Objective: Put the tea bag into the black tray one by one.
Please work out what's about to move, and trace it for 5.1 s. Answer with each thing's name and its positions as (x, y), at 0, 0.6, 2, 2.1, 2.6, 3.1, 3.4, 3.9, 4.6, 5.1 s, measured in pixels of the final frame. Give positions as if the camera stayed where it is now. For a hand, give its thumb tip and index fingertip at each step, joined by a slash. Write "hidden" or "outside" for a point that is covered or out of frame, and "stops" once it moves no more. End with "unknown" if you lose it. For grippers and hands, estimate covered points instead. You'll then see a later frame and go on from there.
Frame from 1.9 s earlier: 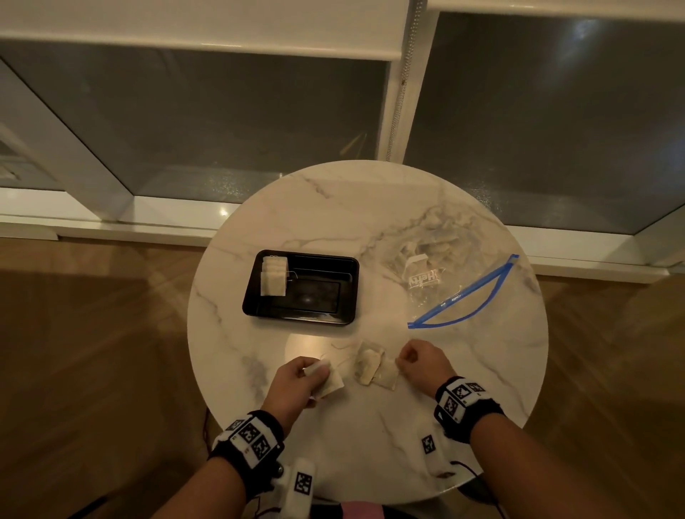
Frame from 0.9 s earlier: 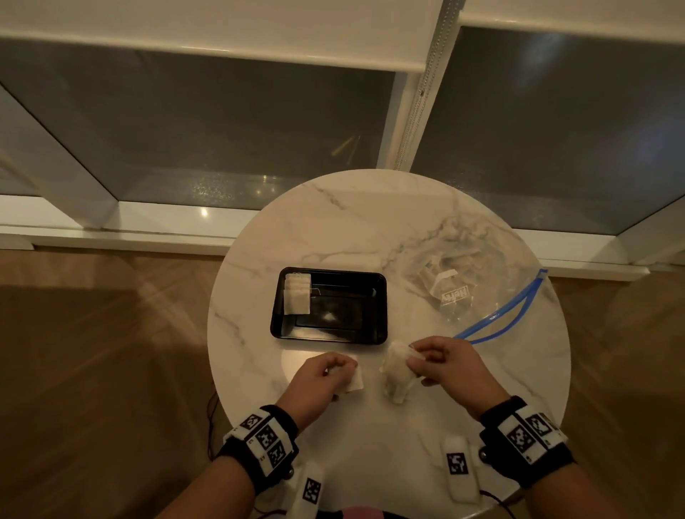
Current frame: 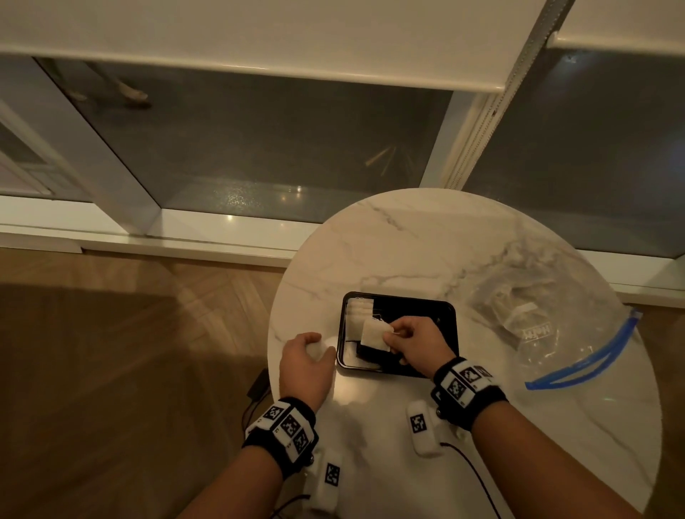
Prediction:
white tea bag: (318, 349) (326, 351) (326, 346) (329, 344) (351, 324) (364, 333) (359, 339) (359, 337) (356, 341) (355, 342)
white tea bag: (376, 334) (359, 332) (360, 331) (359, 330) (358, 327) stops
left hand: (331, 346)/(319, 334) (340, 354)/(330, 342) (321, 339)/(327, 334) (314, 341)/(327, 329) (353, 330)/(350, 326) (344, 352)/(334, 334) (342, 355)/(339, 337) stops
right hand: (384, 336)/(385, 334) (367, 339)/(368, 329) (371, 313)/(374, 310) (372, 309)/(373, 310) (361, 325)/(361, 327) (374, 337)/(374, 333) (368, 349)/(371, 344) (363, 349)/(369, 343) (366, 343)/(370, 341) (364, 343)/(371, 338)

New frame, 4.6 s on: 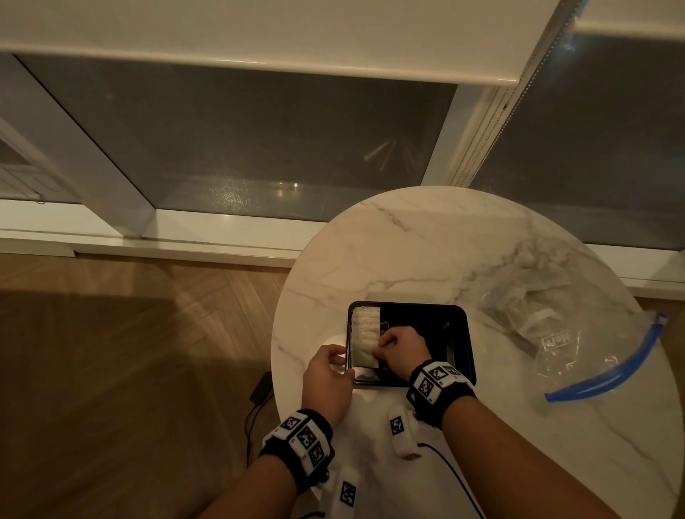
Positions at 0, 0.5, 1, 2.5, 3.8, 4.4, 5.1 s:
white tea bag: hidden hidden hidden (482, 425) (467, 416) (481, 417) (422, 432)
white tea bag: hidden hidden hidden (501, 429) (539, 434) (517, 437) (457, 402)
left hand: (353, 370)/(348, 351) (353, 369)/(347, 352) (352, 366)/(343, 350) (490, 436)/(470, 418) (475, 421)/(470, 430) (509, 438)/(505, 435) (411, 437)/(411, 442)
right hand: (375, 352)/(379, 351) (373, 353)/(380, 348) (383, 350)/(383, 343) (500, 438)/(492, 413) (549, 426)/(547, 433) (526, 427)/(521, 431) (453, 413)/(458, 389)

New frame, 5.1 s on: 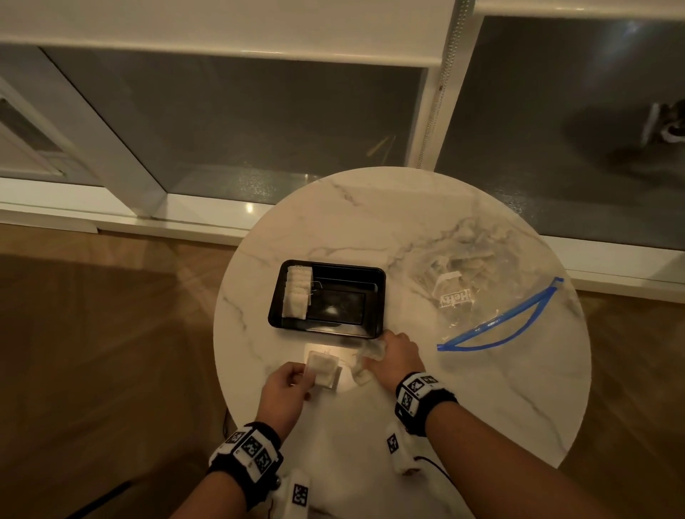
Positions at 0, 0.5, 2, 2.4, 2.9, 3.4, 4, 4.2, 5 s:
white tea bag: (323, 369) (319, 368) (353, 345) (332, 315) (232, 310) (254, 305) (255, 308) (245, 305) (296, 293)
white tea bag: (370, 353) (363, 371) (372, 336) (342, 304) (303, 279) (267, 300) (259, 302) (257, 303) (237, 288)
left hand: (312, 371)/(312, 376) (308, 370)/(310, 373) (368, 346)/(369, 350) (342, 319)/(341, 332) (250, 312)/(230, 304) (266, 312)/(253, 300) (268, 313)/(255, 303) (250, 303)/(247, 300) (266, 309)/(260, 307)
right hand: (363, 361)/(376, 344) (385, 364)/(385, 352) (378, 342)/(371, 331) (354, 313)/(355, 302) (333, 290)/(328, 289) (299, 309)/(299, 305) (295, 310)/(297, 306) (298, 302)/(303, 299) (303, 293)/(304, 288)

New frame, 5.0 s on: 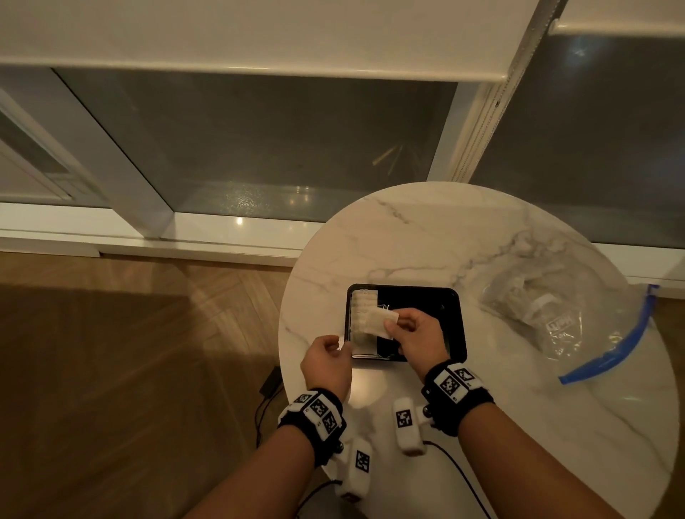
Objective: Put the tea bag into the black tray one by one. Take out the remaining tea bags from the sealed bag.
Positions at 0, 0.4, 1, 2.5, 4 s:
white tea bag: (380, 322) (368, 339) (363, 341) (366, 346) (374, 348)
left hand: (347, 341)/(339, 339) (346, 344)/(342, 341) (345, 344)/(341, 341) (358, 351)/(346, 343) (578, 374)/(593, 372)
right hand: (387, 322)/(389, 316) (376, 343)/(377, 335) (369, 350)/(372, 343) (378, 342)/(381, 329) (638, 377)/(623, 363)

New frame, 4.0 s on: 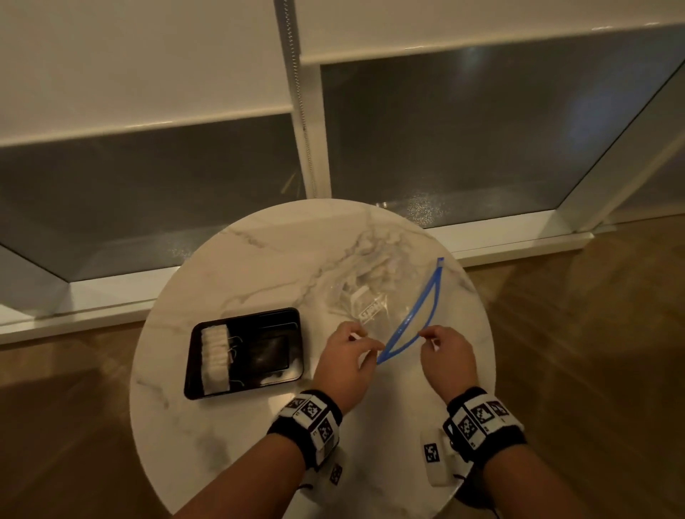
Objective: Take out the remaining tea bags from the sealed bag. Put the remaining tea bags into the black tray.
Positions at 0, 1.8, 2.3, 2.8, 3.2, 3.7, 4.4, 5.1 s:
clear zip bag with blue seal: (387, 300) hidden hidden (370, 279) (371, 283) (377, 280) stops
bunch of white tea bags: (366, 284) hidden hidden (368, 290) (367, 306) (379, 337) (342, 392) (292, 427)

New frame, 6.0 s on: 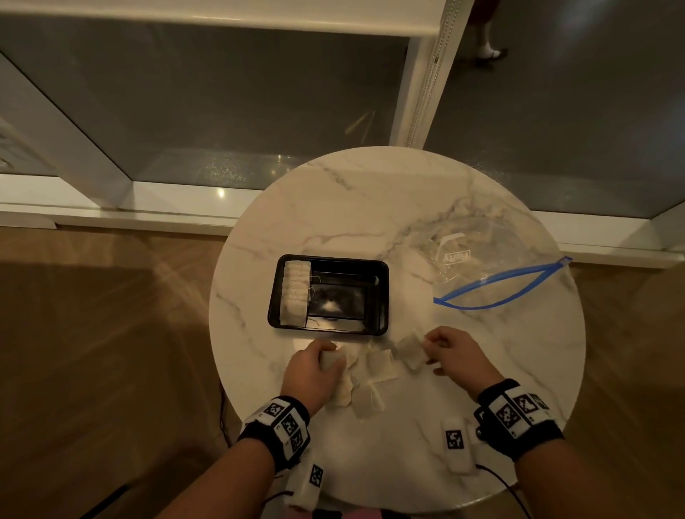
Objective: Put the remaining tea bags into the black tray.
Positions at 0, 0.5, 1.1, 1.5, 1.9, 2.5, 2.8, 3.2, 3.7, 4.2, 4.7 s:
white tea bag: (412, 351) (351, 329) (323, 298) (325, 288) (325, 277) stops
white tea bag: (381, 365) (381, 365) (381, 365) (381, 365) (381, 365) (381, 365) (381, 365) (381, 365) (381, 365) (379, 363) (373, 333)
left hand: (342, 357)/(336, 349) (345, 323)/(348, 322) (291, 309)/(262, 287) (312, 301)/(275, 277) (310, 302)/(276, 279) (311, 302)/(276, 279) (310, 302)/(273, 277) (307, 295)/(272, 271) (336, 365)/(325, 355) (336, 353)/(331, 357) (372, 345)/(366, 341)
right hand: (423, 342)/(422, 347) (358, 320)/(358, 316) (335, 295)/(333, 292) (337, 279)/(330, 280) (334, 276)/(335, 273) (330, 270)/(331, 268) (330, 269)/(334, 266) (352, 270)/(356, 264) (397, 354)/(398, 353) (388, 368)/(397, 362) (385, 337)/(382, 335)

